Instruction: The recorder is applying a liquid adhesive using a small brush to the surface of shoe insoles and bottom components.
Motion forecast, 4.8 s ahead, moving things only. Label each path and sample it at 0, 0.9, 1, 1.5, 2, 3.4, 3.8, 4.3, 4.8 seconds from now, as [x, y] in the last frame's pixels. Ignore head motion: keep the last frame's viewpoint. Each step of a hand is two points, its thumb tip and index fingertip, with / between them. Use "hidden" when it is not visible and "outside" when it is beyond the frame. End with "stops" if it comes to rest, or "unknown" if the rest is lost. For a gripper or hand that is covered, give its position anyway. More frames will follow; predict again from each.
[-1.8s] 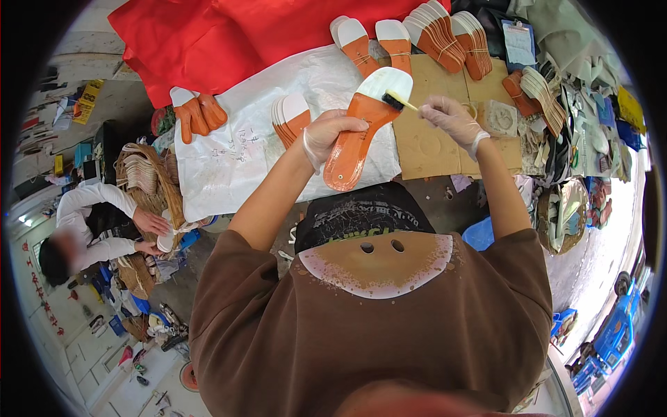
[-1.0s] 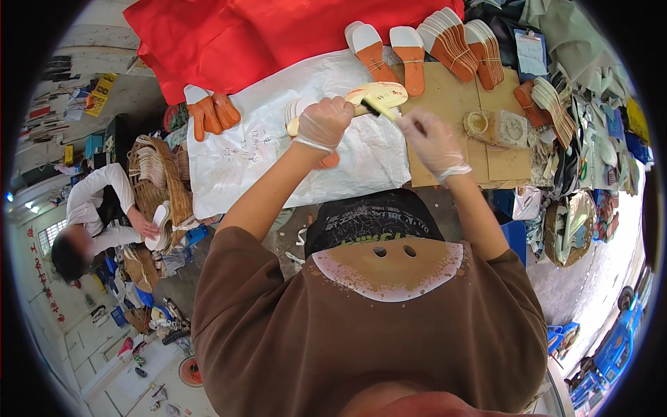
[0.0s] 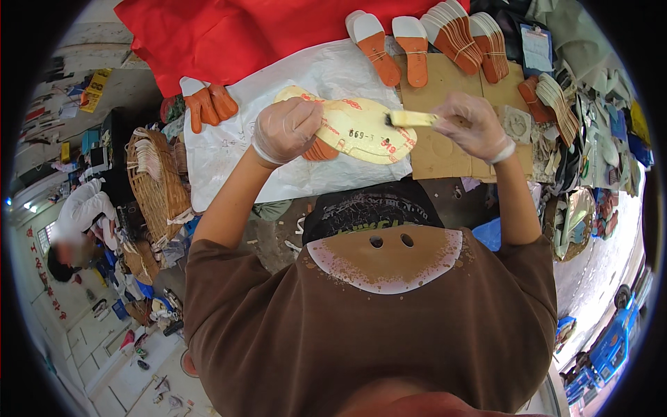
small yellow-handled glue brush: [417, 119] [360, 76] [350, 83] [345, 93] [468, 129] [459, 121] [446, 94] [434, 160] [487, 100]
orange insole with white toe: [342, 124] [212, 118] [214, 108] [218, 98] [209, 102] stops
orange insole with white toe: [318, 143] [318, 143] [318, 143] [318, 143] [318, 143] [352, 111] [389, 128] [374, 119] [405, 98]
left hand: [313, 121]/[321, 108] [218, 121]/[216, 121] [218, 109]/[218, 110] [225, 102]/[216, 107] [277, 101]/[270, 85] [345, 77]/[342, 68] [389, 60]/[394, 56] [366, 49]/[377, 47] [365, 97]/[357, 61]
right hand: [437, 126]/[441, 118] [368, 87]/[371, 91] [358, 92]/[361, 96] [351, 101]/[357, 105] [467, 138]/[469, 152] [469, 124]/[455, 131] [457, 104]/[464, 100] [449, 161]/[454, 154] [491, 120]/[494, 122]

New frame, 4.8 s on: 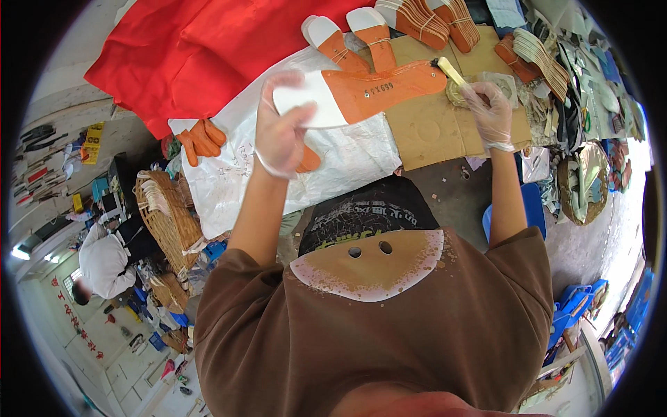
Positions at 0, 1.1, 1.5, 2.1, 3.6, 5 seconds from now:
small yellow-handled glue brush: [452, 73] [418, 110] [411, 86] [381, 86] [397, 80] [361, 95]
orange insole with white toe: [361, 95] [348, 69] [342, 88] [343, 138] [330, 100] [358, 133]
left hand: [311, 108]/[294, 76] [335, 116]/[303, 107] [333, 76]/[330, 69] [313, 68]/[325, 68] [320, 117]/[325, 107] [355, 129]/[357, 122]
right hand: [462, 92]/[467, 93] [418, 127]/[415, 136] [423, 91]/[414, 98] [396, 98]/[402, 90] [385, 116]/[395, 101] [379, 101]/[387, 93]

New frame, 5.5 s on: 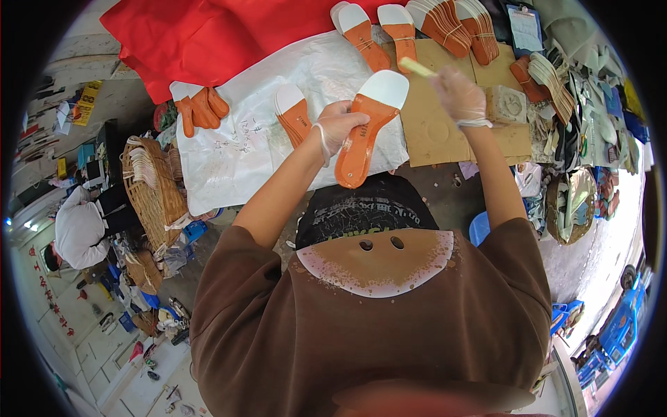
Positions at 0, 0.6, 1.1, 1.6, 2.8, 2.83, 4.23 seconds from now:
small yellow-handled glue brush: [420, 69] [416, 92] [429, 74] [436, 65] [405, 108] [405, 107] [397, 101]
orange insole with white toe: [367, 124] [360, 125] [353, 124] [351, 127] [323, 109] [324, 108] [304, 87]
left hand: [368, 119]/[371, 113] [364, 121]/[368, 118] [355, 119]/[357, 117] [352, 124]/[355, 121] [313, 117]/[317, 110] [313, 118]/[317, 110] [301, 98]/[305, 90]
right hand: [427, 88]/[437, 86] [429, 103]/[438, 102] [437, 91]/[433, 94] [442, 82]/[447, 84] [422, 123]/[428, 124] [422, 121]/[429, 122] [413, 122]/[421, 123]

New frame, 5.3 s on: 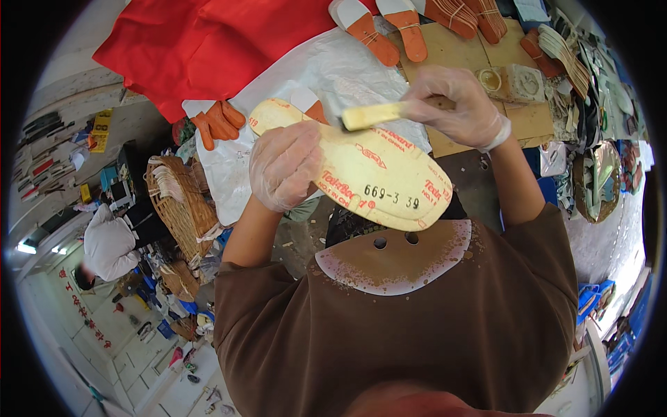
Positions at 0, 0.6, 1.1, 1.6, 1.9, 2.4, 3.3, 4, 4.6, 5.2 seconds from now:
small yellow-handled glue brush: [377, 114] [336, 109] [256, 136] [240, 125] [292, 88] [314, 104] [333, 108] [471, 110] [490, 89] [463, 111]
orange insole with white toe: [349, 164] [258, 149] [224, 161] [221, 155] [222, 135] [221, 115] [216, 120] [214, 126] stops
orange insole with white toe: [312, 107] [312, 107] [312, 107] [312, 107] [312, 107] [312, 107] [312, 107] [312, 107] [312, 107] [331, 116]
left hand: [325, 156]/[318, 153] [255, 157]/[252, 154] [230, 168]/[223, 164] [223, 159]/[219, 156] [220, 143]/[218, 143] [217, 115]/[219, 117] [217, 124]/[207, 132] [265, 108]/[253, 102] [312, 106]/[299, 88] [310, 106]/[303, 96]
right hand: [412, 114]/[416, 109] [364, 110]/[371, 104] [268, 133]/[281, 130] [249, 132]/[260, 127] [299, 92]/[311, 92] [321, 107]/[332, 106] [340, 112]/[351, 112] [472, 122]/[477, 128] [489, 101]/[494, 104] [476, 112]/[470, 115]

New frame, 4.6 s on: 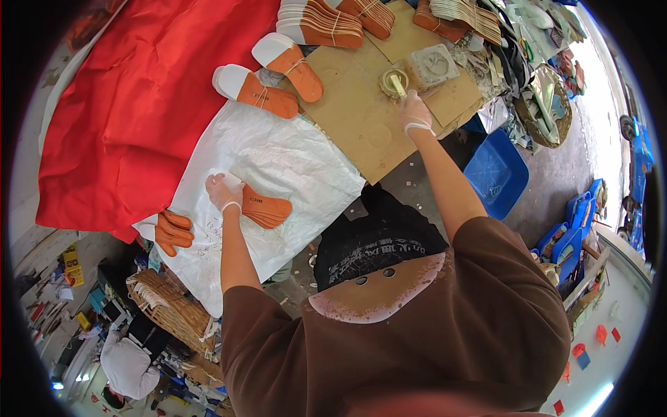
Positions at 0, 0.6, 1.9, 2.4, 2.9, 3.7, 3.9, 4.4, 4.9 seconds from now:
small yellow-handled glue brush: [399, 87] [380, 126] [395, 87] [403, 82] [405, 84] [399, 89] [394, 87] [396, 85] [399, 90]
orange insole with white toe: [256, 202] [256, 197] [300, 198] [273, 210] [267, 210] [289, 205] [287, 210] [289, 213] [294, 210]
left hand: [241, 185]/[221, 174] [234, 198]/[225, 190] [269, 177]/[271, 170] [248, 192]/[250, 186] [243, 197]/[245, 190] [268, 193]/[268, 186] [267, 198]/[267, 190] [269, 202]/[269, 194] [275, 201]/[275, 193]
right hand: [404, 99]/[410, 99] [394, 121]/[389, 126] [393, 97]/[402, 99] [398, 88]/[401, 95] [399, 96]/[402, 103] [402, 99]/[408, 100] [403, 98]/[409, 94] [406, 96]/[411, 93] [413, 97]/[413, 92]

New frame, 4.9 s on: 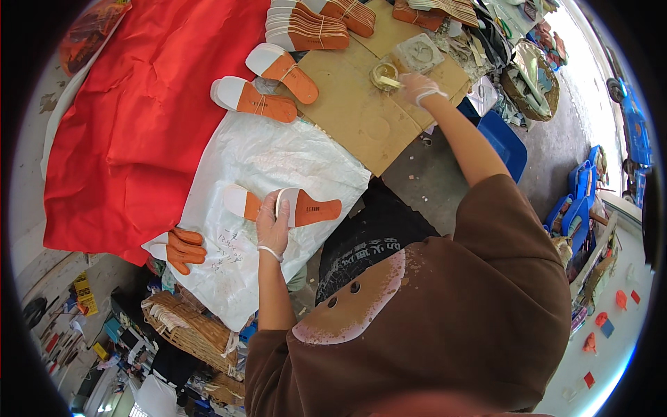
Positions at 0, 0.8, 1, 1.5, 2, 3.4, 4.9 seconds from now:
small yellow-handled glue brush: [391, 82] [390, 78] [391, 82] [371, 103] [384, 95] [373, 71] [304, 116]
orange insole with white toe: [305, 208] [303, 213] [304, 211] [308, 206] [307, 192] [268, 143] [308, 182]
left hand: [286, 200]/[285, 193] [284, 205]/[283, 198] [285, 203]/[284, 196] [290, 195]/[289, 189] [278, 179]/[275, 174] [203, 179]/[196, 162] [243, 145]/[250, 135]
right hand: [405, 87]/[404, 82] [399, 89]/[405, 89] [398, 89]/[402, 91] [384, 108]/[383, 108] [394, 98]/[384, 102] [396, 87]/[397, 80] [326, 126]/[325, 118]

